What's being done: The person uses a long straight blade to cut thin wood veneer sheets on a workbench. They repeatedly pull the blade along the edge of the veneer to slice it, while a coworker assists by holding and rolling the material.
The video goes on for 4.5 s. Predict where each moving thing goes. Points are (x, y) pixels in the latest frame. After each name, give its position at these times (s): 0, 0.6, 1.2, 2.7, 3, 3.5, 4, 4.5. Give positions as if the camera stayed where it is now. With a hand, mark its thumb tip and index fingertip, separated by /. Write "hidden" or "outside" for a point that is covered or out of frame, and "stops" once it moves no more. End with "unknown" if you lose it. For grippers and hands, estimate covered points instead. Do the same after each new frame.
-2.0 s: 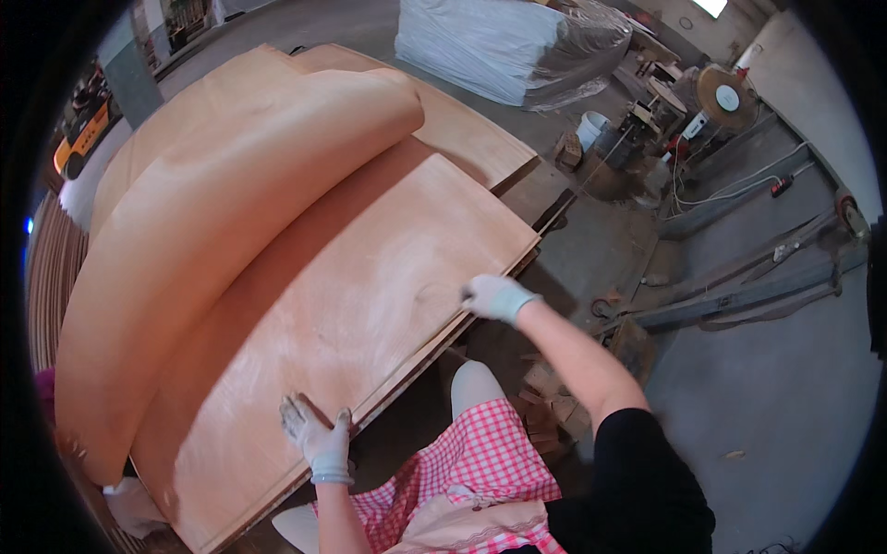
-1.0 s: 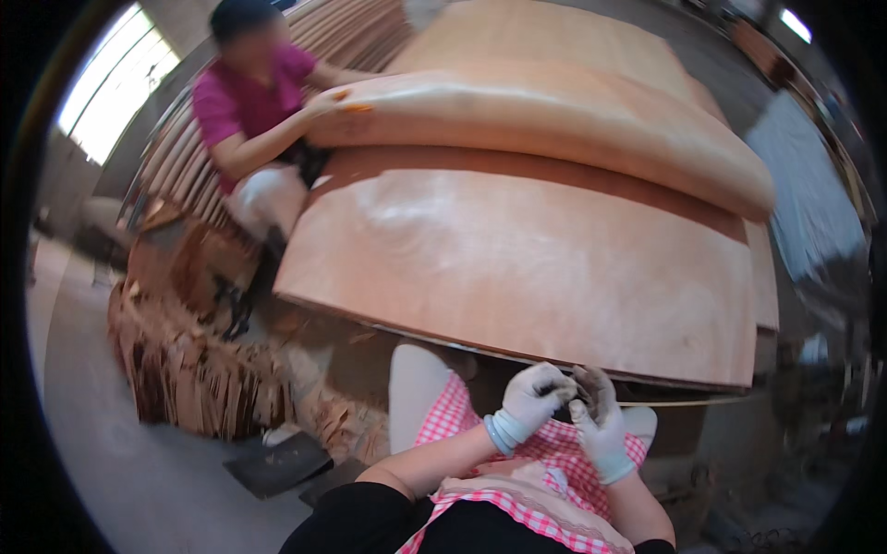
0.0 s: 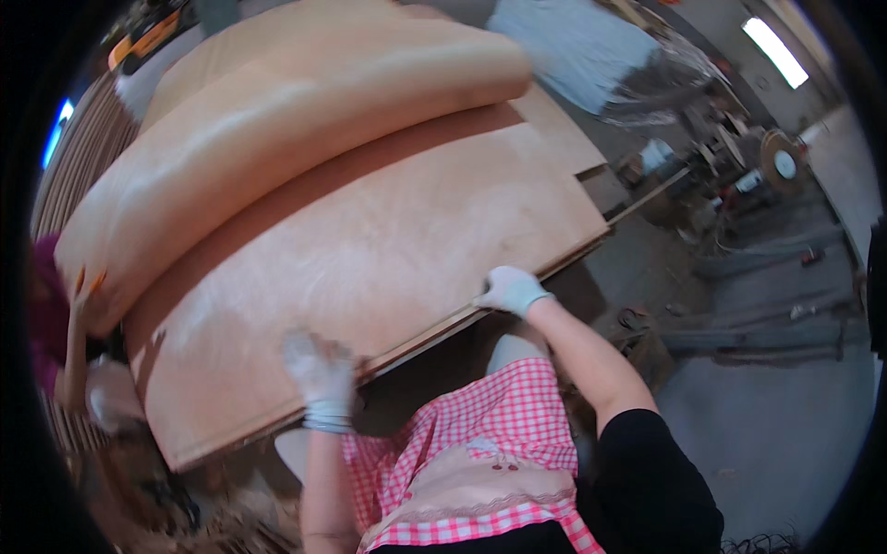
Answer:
long thin tan strip (veneer tape): (427, 332) (506, 289) (562, 303) (488, 296) (518, 284) (557, 298) (311, 396) (346, 371)
right hand: (478, 304)/(495, 294) (596, 236)/(597, 235) (482, 360)/(478, 357) (547, 264)/(546, 260) (600, 235)/(601, 235) (485, 349)/(482, 341) (505, 307)/(507, 304) (491, 292)/(506, 282)

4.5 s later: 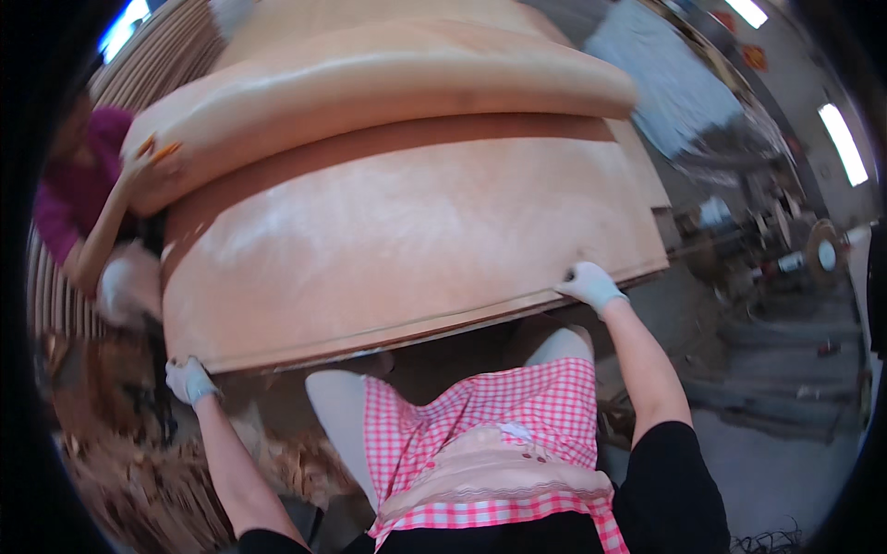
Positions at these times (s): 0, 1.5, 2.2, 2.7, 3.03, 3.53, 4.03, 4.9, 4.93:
long thin tan strip (veneer tape): (395, 328) (603, 319) (352, 335) (509, 300) (559, 289) (577, 286) (521, 339) (435, 318) (444, 317)
left hand: (183, 360)/(168, 358) (517, 354)/(516, 346) (189, 363)/(187, 361) (463, 298)/(430, 254) (460, 305)/(429, 260) (469, 301)/(449, 277) (464, 347)/(463, 348) (253, 328)/(233, 318) (291, 315)/(268, 303)
right hand: (549, 288)/(563, 283) (516, 358)/(509, 347) (557, 288)/(570, 283) (531, 292)/(542, 289) (625, 269)/(624, 265) (642, 265)/(642, 267) (512, 354)/(506, 333) (538, 293)/(550, 289) (536, 293)/(548, 289)

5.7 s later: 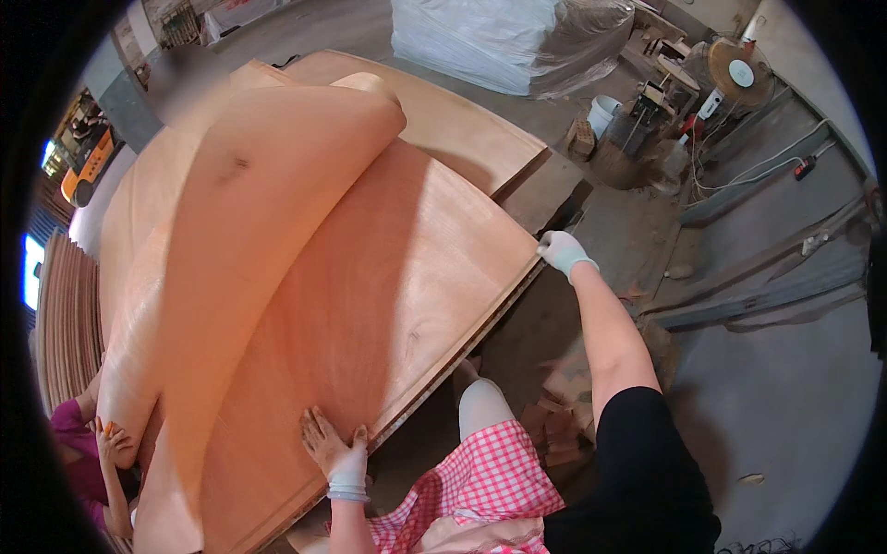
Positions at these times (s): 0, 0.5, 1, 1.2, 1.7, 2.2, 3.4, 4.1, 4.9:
long thin tan strip (veneer tape): (457, 343) (464, 395) (290, 506) (301, 498) (374, 425) (446, 350) (288, 502) (364, 443) (466, 339)
left hand: (360, 430)/(311, 409) (415, 465)/(404, 453) outside (229, 551)/(230, 553) (314, 457)/(272, 446) (347, 444)/(297, 425) (235, 552)/(232, 550) (283, 476)/(256, 468) (368, 432)/(320, 408)
right hand: (540, 246)/(544, 245) (407, 465)/(404, 461) (432, 379)/(439, 375) (434, 367)/(445, 351) (412, 384)/(424, 374) (526, 255)/(526, 251) (419, 389)/(423, 384) (419, 384)/(434, 368) (542, 243)/(547, 243)

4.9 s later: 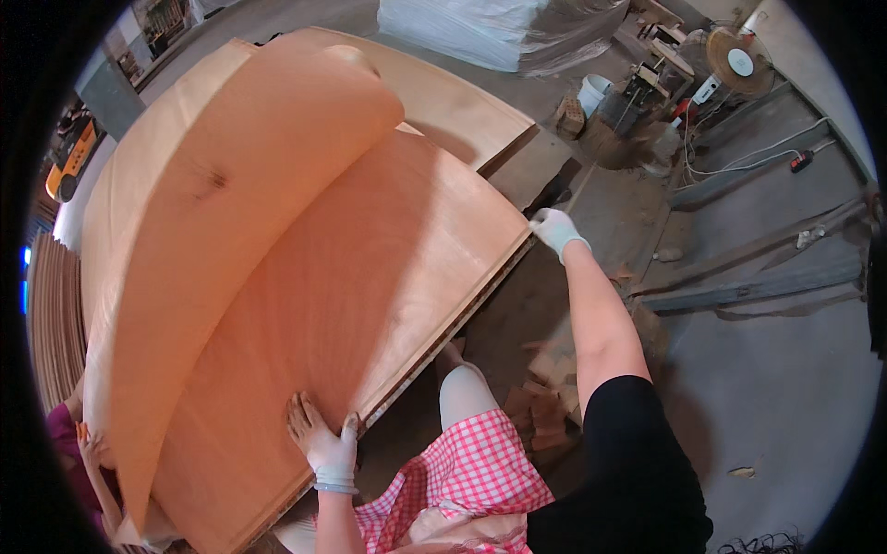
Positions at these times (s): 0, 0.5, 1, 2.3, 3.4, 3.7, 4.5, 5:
long thin tan strip (veneer tape): (450, 321) (448, 382) (273, 501) (455, 322) (284, 492) (309, 468) (441, 324) (489, 298)
left hand: (350, 420)/(301, 396) (400, 452)/(390, 446) outside (354, 409)/(307, 385) (220, 551)/(219, 550) (217, 544)/(211, 550) (351, 414)/(293, 390) (404, 429)/(385, 415)
right hand: (530, 222)/(536, 221) (391, 461)/(377, 442) (424, 342)/(430, 334) (539, 225)/(545, 220) (433, 335)/(444, 318) (422, 348)/(442, 324) (526, 229)/(527, 224) (430, 379)/(429, 372)

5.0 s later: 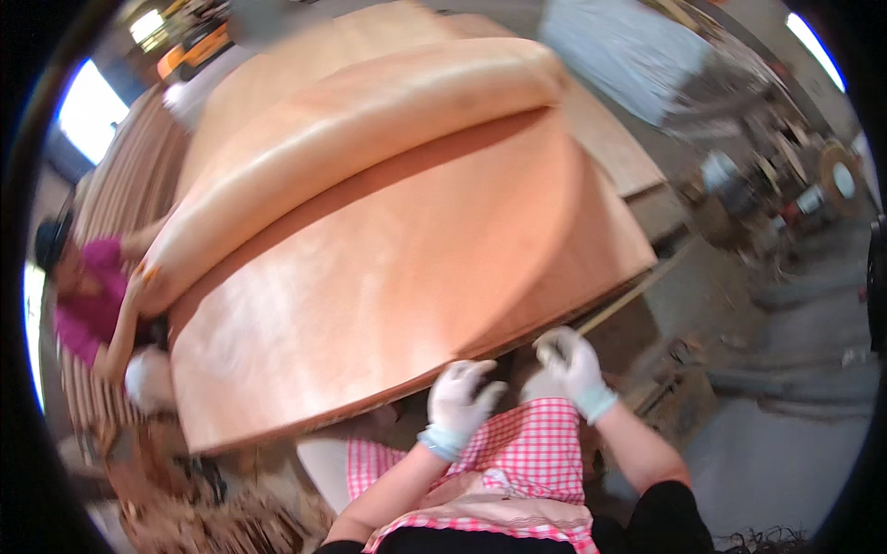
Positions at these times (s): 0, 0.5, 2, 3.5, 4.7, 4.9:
long thin tan strip (veneer tape): (617, 301) (339, 406) (560, 314) (361, 398) (640, 283) (573, 355)
left hand: (499, 386)/(490, 366) (260, 423)/(258, 422) (452, 354)/(418, 312) (209, 431)/(195, 426) (468, 386)/(455, 373) (487, 408)/(482, 394)
right hand: (541, 351)/(541, 345) (479, 373)/(481, 367) (645, 265)/(646, 266) (505, 336)/(522, 328) (581, 314)/(583, 306) (477, 413)/(472, 403)

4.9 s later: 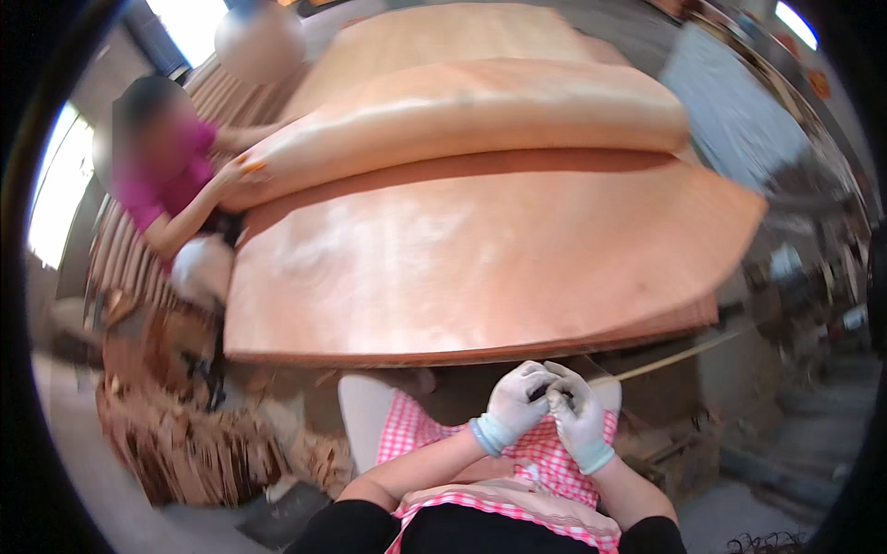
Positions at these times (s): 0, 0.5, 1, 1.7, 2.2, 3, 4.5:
long thin tan strip (veneer tape): (644, 368) (385, 353) (468, 354) (612, 341) (595, 340) (459, 377) (438, 355)
left hand: (556, 395)/(556, 381) (245, 345)/(245, 343) (313, 319)/(288, 309) unknown
right hand: (548, 396)/(545, 386) (605, 344)/(609, 341) (583, 342)/(598, 339) (702, 321)/(703, 320) (649, 339)/(651, 338) (537, 386)/(535, 385) (568, 343)/(585, 344)

